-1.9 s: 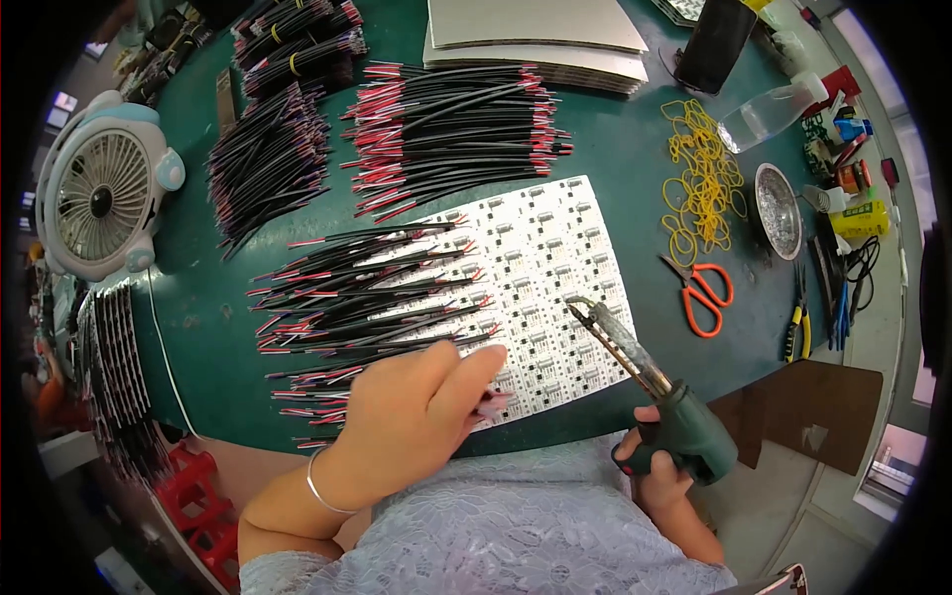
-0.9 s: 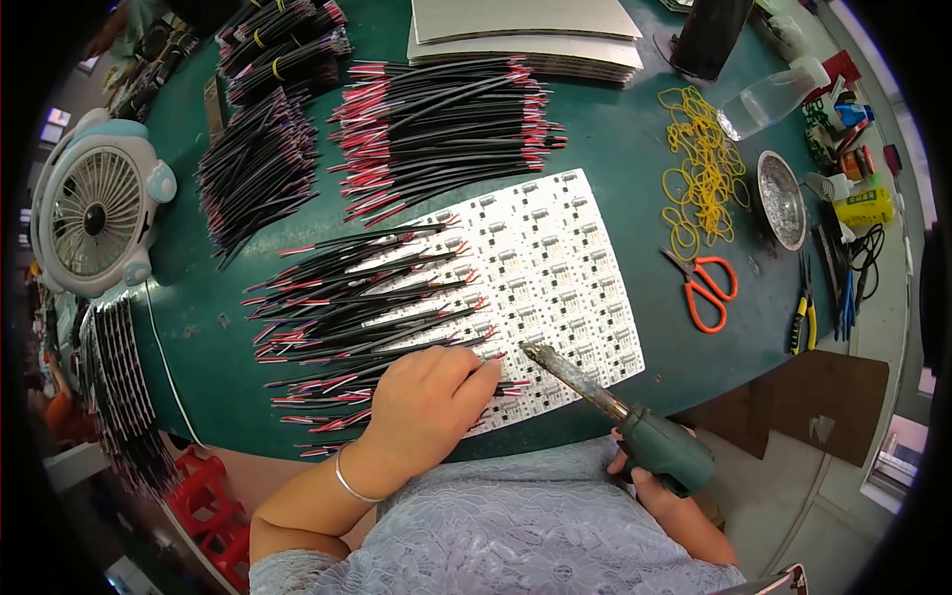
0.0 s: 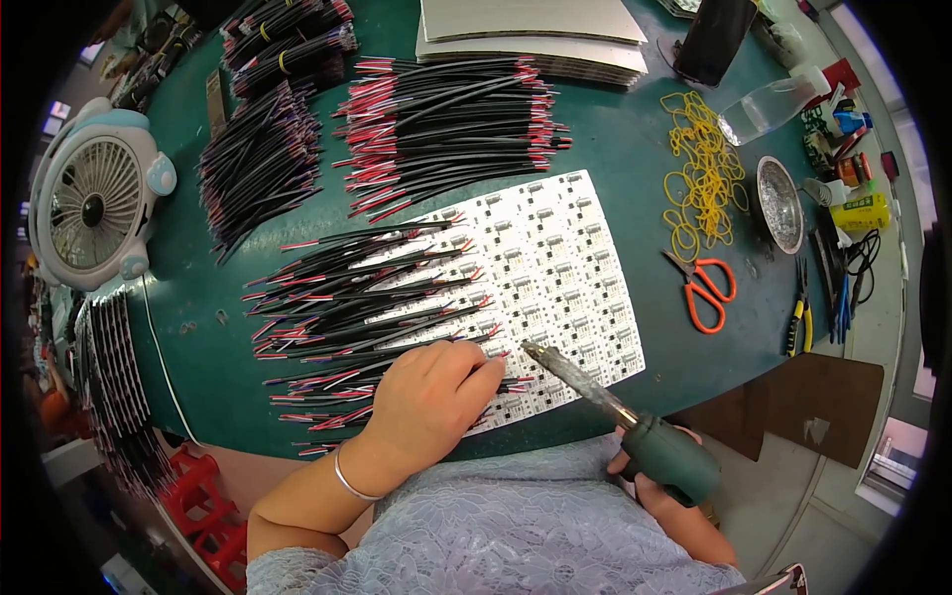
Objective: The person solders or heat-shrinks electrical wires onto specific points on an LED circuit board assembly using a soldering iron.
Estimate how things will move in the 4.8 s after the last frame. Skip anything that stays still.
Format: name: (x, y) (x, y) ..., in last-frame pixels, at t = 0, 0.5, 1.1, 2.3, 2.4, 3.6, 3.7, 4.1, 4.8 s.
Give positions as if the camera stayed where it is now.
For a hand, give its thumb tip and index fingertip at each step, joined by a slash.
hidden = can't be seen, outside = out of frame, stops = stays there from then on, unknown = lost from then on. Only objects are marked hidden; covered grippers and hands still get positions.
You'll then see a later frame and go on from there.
green soldering gun: (647, 433) (637, 432) (631, 440) (693, 395) (698, 380) (686, 417) (676, 430) (645, 436) (638, 437)
bunch of black wires with red and white tips: (503, 385) (502, 384) (500, 385) (498, 388) (496, 389) (508, 402) stops
left hand: (480, 386)/(497, 369) (479, 384)/(500, 368) (480, 385)/(499, 367) (477, 384)/(497, 371) (475, 384)/(496, 370) (488, 398)/(502, 386) (488, 397)/(501, 385) (482, 395)/(504, 378) (488, 404)/(508, 378)
right hand: (616, 466)/(613, 452) (607, 493)/(626, 438) (612, 470)/(611, 458) (649, 452)/(634, 419) (666, 436)/(647, 397) (672, 468)/(643, 414) (651, 473)/(639, 426) (630, 471)/(625, 450) (621, 466)/(619, 456)

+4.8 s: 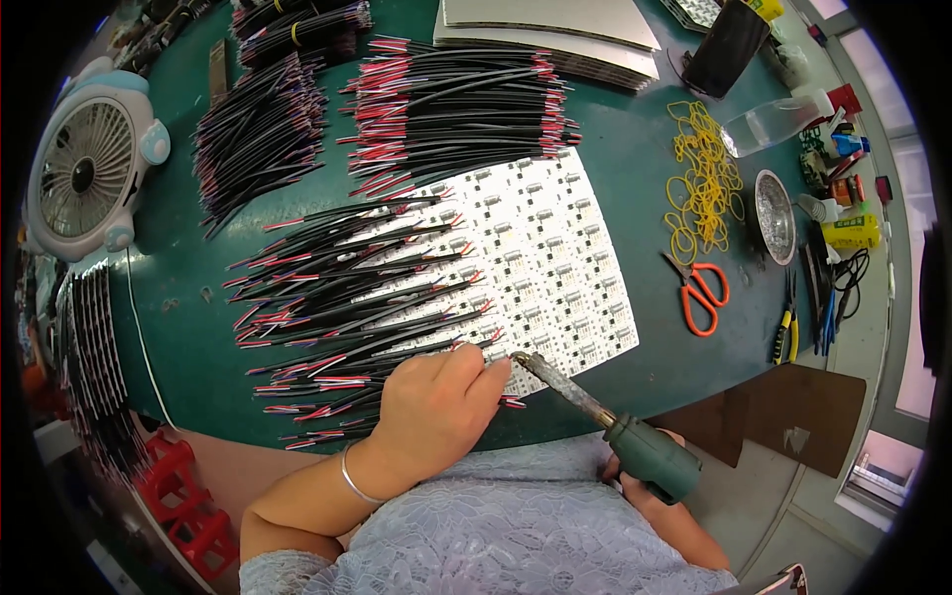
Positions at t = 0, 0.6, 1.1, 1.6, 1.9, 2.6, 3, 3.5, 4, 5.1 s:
green soldering gun: (628, 436) (649, 437) (628, 440) (648, 443) (635, 443) (639, 445) (671, 432) (655, 443) (628, 447) (636, 446)
bunch of black wires with red and white tips: (504, 402) (500, 395) (499, 394) (497, 395) (495, 392) (496, 392) (486, 384) (510, 409) (515, 420) (516, 418)
left hand: (480, 396)/(503, 370) (486, 385)/(501, 369) (476, 385)/(501, 371) (473, 382)/(500, 370) (469, 384)/(499, 370) (474, 383)/(500, 372) (470, 386)/(494, 368) (488, 416)/(511, 398) (484, 409)/(508, 392) (493, 411)/(510, 392)
right hand: (611, 464)/(608, 454) (627, 478)/(621, 455) (610, 474)/(613, 455) (628, 475)/(622, 458) (617, 476)/(613, 463) (612, 480)/(613, 462) (655, 483)/(642, 426) (635, 481)/(624, 457) (614, 478)/(612, 464) (624, 481)/(620, 466)

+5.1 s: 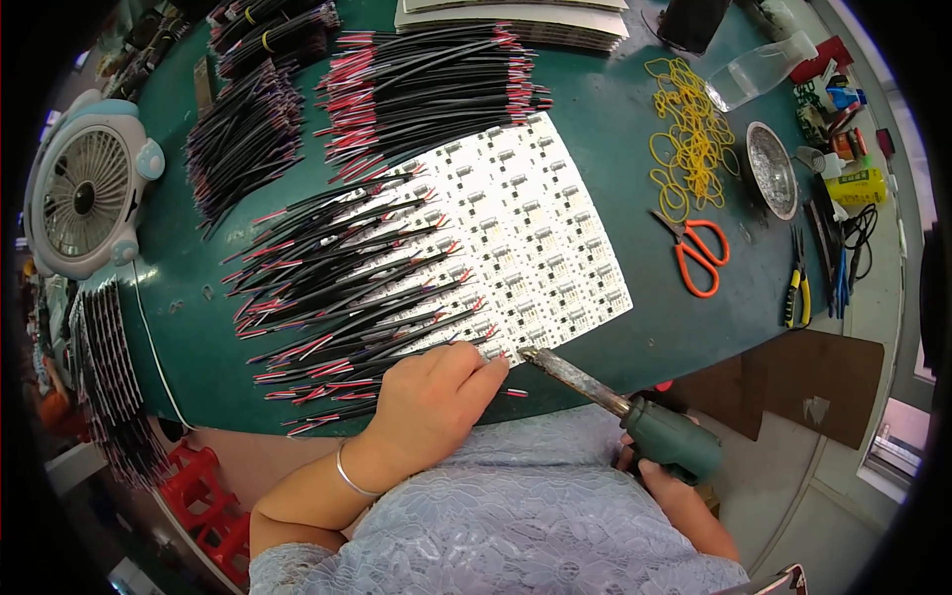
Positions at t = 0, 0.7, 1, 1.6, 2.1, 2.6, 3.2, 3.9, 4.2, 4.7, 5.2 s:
green soldering gun: (643, 419) (664, 422) (643, 426) (634, 429) (679, 218) (684, 257) (686, 247) (683, 238) (689, 239) (681, 249) (751, 256)
white LED circuit board panel: (476, 250) (476, 250) (476, 250) (476, 250) (458, 261) (460, 290) stops
bunch of black wires with purple tips: hidden hidden hidden hidden hidden hidden (238, 112) (163, 110) (149, 214) (125, 166) (439, 218)
left hand: (486, 386)/(502, 364) (488, 385)/(503, 366) (485, 382)/(500, 366) (484, 384)/(501, 368) (493, 382)/(505, 369) (429, 97)/(462, 39) (253, 114)/(253, 88) (168, 108)/(163, 105) (137, 198)/(140, 185) (142, 151)/(145, 123) (414, 222)/(441, 190)
right hand: (631, 457)/(627, 441) (635, 463)/(629, 445) (625, 463)/(622, 444) (622, 474)/(627, 440) (683, 247)/(648, 223) (682, 291)/(656, 259) (685, 295)/(650, 262) (683, 285)/(639, 256) (685, 284)/(655, 251) (687, 298)/(654, 265) (735, 339)/(724, 251)

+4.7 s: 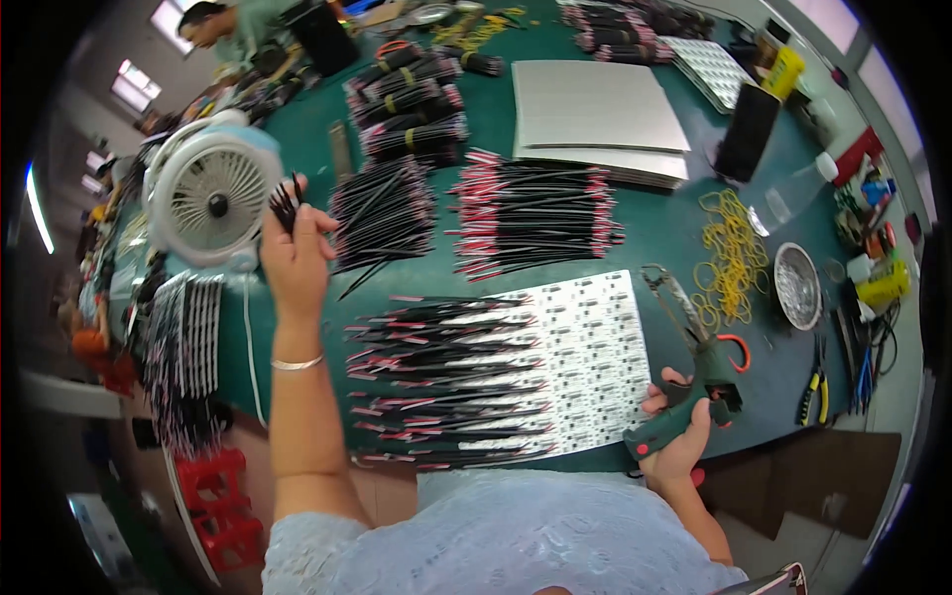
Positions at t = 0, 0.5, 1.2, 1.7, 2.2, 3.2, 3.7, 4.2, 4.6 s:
green soldering gun: (708, 360) (756, 366) (632, 376) (626, 371) (639, 376) (696, 351) (664, 381) (648, 390) (638, 393)
bunch of black wires with purple tips: (287, 210) (534, 321) (528, 335) (532, 332) (530, 335) (525, 339) (529, 347) stops
left hand: (307, 205)/(309, 181) (515, 320)/(537, 301) (506, 325)/(528, 307) (507, 321)/(526, 308) (506, 323)/(525, 311) (516, 328)/(536, 299) (504, 344)/(519, 329) (510, 343)/(527, 329) (511, 342)/(529, 326)
right hand: (707, 399)/(686, 372) (732, 428)/(738, 362) (625, 422)/(622, 400) (634, 408)/(630, 387) (630, 430)/(630, 402) (689, 393)/(677, 363) (657, 422)/(656, 383) (641, 435)/(642, 399) (629, 438)/(640, 401)

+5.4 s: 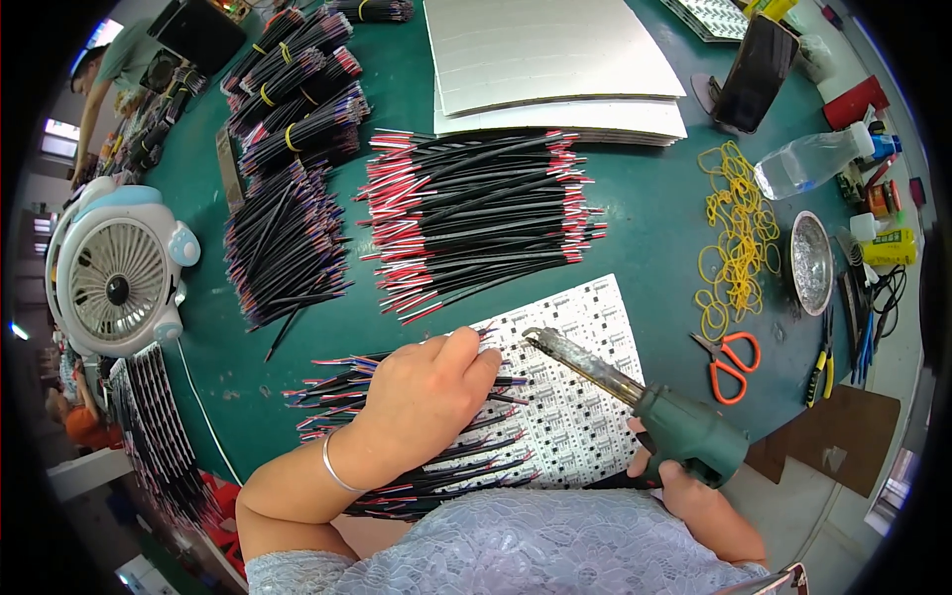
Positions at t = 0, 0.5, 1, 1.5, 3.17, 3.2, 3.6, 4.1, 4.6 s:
green soldering gun: (659, 408) (631, 410) (636, 416) (680, 398) (630, 437) (630, 437) (632, 441) (675, 431) (635, 447)
bunch of black wires with purple tips: (500, 388) (500, 398) (504, 397) (507, 434) (505, 420) (505, 420) (511, 423) (503, 429) (507, 444)
left hand: (474, 379)/(491, 357) (479, 385)/(498, 362) (478, 387)/(496, 359) (484, 421)/(502, 387) (487, 404)/(504, 384) (488, 404)/(504, 384) (489, 407)/(505, 384) (485, 431)/(506, 400) (485, 425)/(510, 408)
right hand: (644, 461)/(634, 427) (627, 469)/(637, 422) (636, 463)/(628, 437) (671, 456)/(668, 404) (629, 478)/(628, 454) (631, 476)/(628, 455) (632, 489)/(627, 452) (666, 484)/(659, 428) (630, 494)/(633, 460)

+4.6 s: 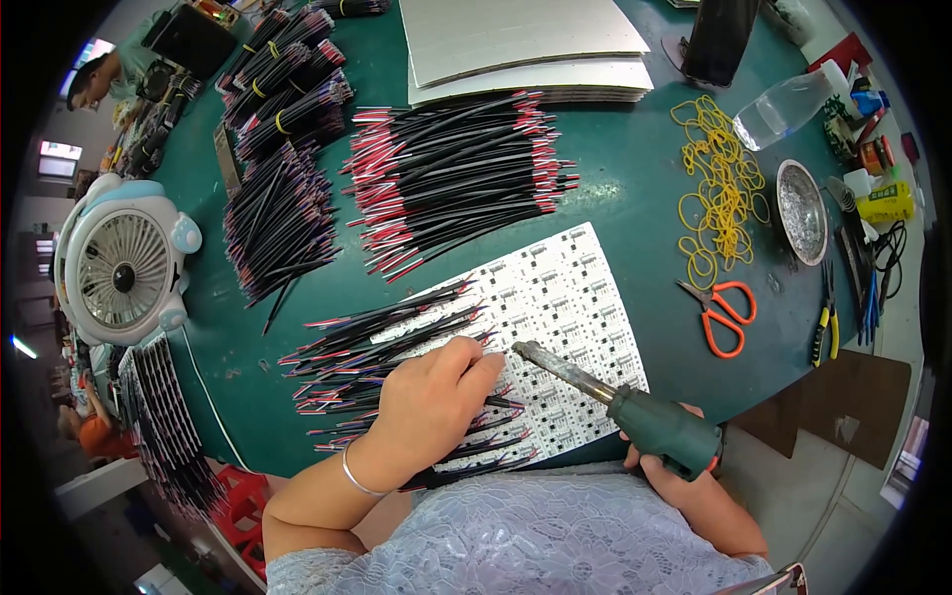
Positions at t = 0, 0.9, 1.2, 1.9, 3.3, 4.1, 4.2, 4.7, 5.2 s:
green soldering gun: (632, 408) (629, 408) (618, 419) (669, 405) (664, 405) (635, 424) (633, 424) (624, 430) (650, 427)
left hand: (474, 384)/(496, 364) (473, 385)/(492, 367) (477, 387)/(495, 366) (477, 396)/(483, 381) (477, 390)/(493, 369) (482, 399)/(501, 382) stops
right hand: (629, 457)/(631, 421) (627, 462)/(633, 423) (625, 456)/(625, 435) (667, 456)/(661, 402) (648, 456)/(646, 428) (628, 475)/(636, 433) (626, 476)/(636, 432) (629, 469)/(626, 449) (645, 470)/(639, 449)

